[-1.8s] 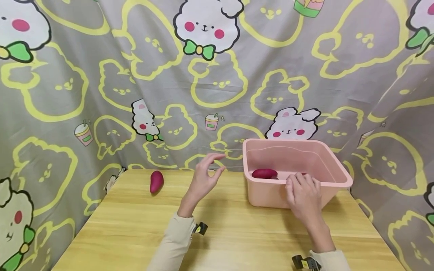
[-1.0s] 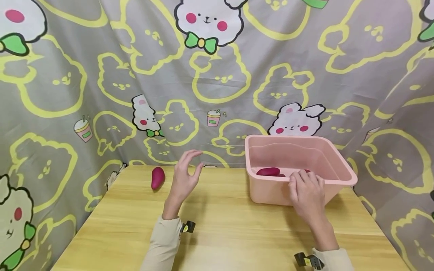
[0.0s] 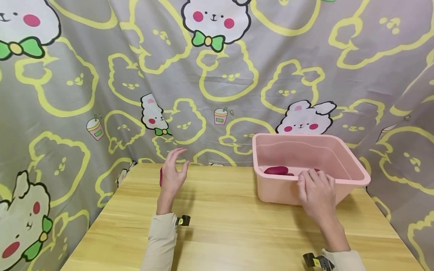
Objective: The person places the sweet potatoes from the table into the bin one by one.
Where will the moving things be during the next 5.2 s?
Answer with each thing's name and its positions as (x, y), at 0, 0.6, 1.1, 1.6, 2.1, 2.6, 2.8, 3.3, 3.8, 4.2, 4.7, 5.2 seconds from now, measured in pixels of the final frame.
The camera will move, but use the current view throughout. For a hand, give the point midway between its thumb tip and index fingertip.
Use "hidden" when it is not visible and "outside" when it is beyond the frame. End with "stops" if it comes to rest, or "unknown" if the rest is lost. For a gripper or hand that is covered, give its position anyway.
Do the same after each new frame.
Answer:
left hand: (187, 157) (180, 159) (176, 162) (171, 166) (168, 170) (167, 171) stops

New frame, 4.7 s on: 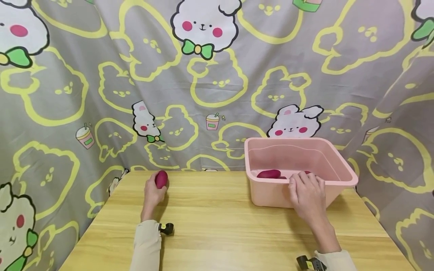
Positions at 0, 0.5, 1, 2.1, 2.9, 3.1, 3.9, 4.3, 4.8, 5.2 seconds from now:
purple sweet potato: (161, 180) (159, 178) (160, 175) (162, 170) (163, 164) (163, 163) (168, 161) (172, 160) (177, 159) (180, 159)
left hand: (160, 180) (158, 179) (159, 175) (159, 170) (162, 163) (162, 162) (167, 159) (171, 159) (177, 158) (181, 158)

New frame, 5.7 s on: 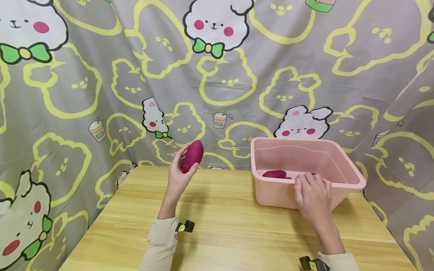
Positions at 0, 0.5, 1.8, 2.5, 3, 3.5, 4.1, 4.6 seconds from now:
purple sweet potato: (193, 156) (197, 156) (210, 157) (219, 158) (225, 157) (235, 155) (244, 155) (254, 156)
left hand: (193, 155) (197, 154) (212, 156) (221, 157) (228, 156) (237, 156) (246, 156) (254, 157)

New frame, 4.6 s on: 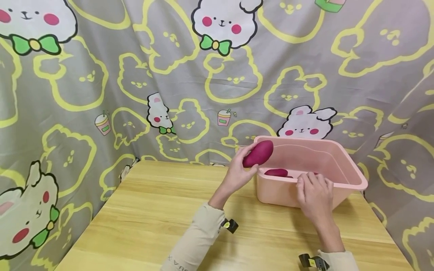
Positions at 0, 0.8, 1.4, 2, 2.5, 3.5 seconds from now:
purple sweet potato: (258, 154) (266, 159) (268, 163) (276, 172) stops
left hand: (258, 155) (267, 160) (268, 162) (270, 162) (261, 161) (234, 163)

